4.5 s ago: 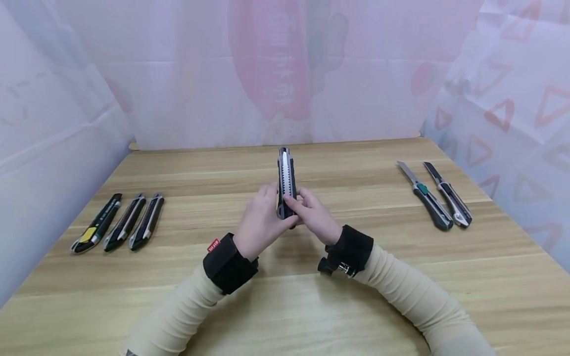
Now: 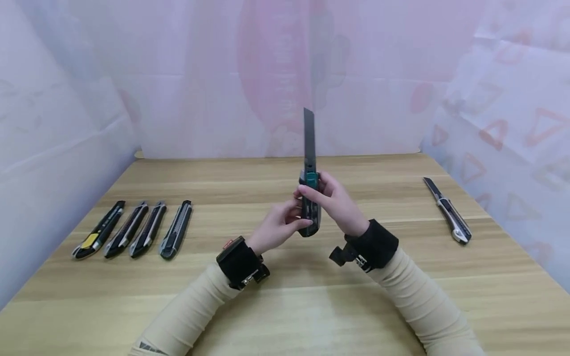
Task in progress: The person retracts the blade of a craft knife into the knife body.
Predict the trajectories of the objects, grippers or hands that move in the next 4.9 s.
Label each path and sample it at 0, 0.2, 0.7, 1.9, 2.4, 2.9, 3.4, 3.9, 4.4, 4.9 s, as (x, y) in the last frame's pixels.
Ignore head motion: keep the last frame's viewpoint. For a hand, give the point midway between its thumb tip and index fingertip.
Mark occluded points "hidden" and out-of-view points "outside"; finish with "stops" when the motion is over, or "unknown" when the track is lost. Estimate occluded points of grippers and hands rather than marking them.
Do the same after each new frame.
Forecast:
right hand: (294, 184) (296, 182) (300, 183) (293, 191) (288, 193) (288, 201) (288, 203) (286, 206) (284, 208) (282, 218)

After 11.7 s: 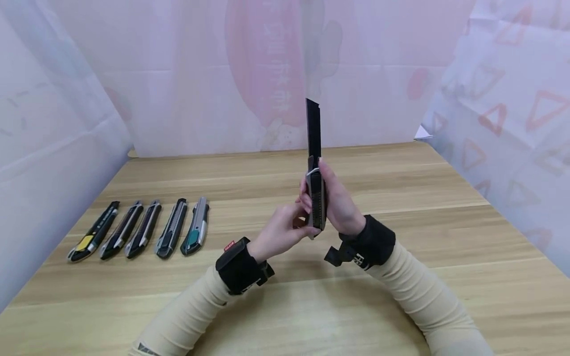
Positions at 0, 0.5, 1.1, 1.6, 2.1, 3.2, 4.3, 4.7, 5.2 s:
silver-trimmed craft knife with black blade: (316, 195) (318, 196) (315, 195) (313, 194) (309, 191) (301, 184) stops
left hand: (313, 221) (313, 222) (311, 221) (310, 221) (306, 216) (297, 210) stops
right hand: (304, 176) (300, 180) (296, 182) (292, 185) (287, 184) (283, 188) (280, 195) stops

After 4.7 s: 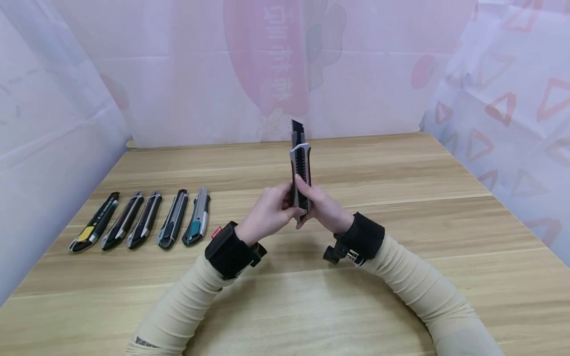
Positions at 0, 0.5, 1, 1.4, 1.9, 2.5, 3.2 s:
right hand: (284, 183) (282, 186) (280, 188) (276, 194) (277, 196) (275, 188) unknown

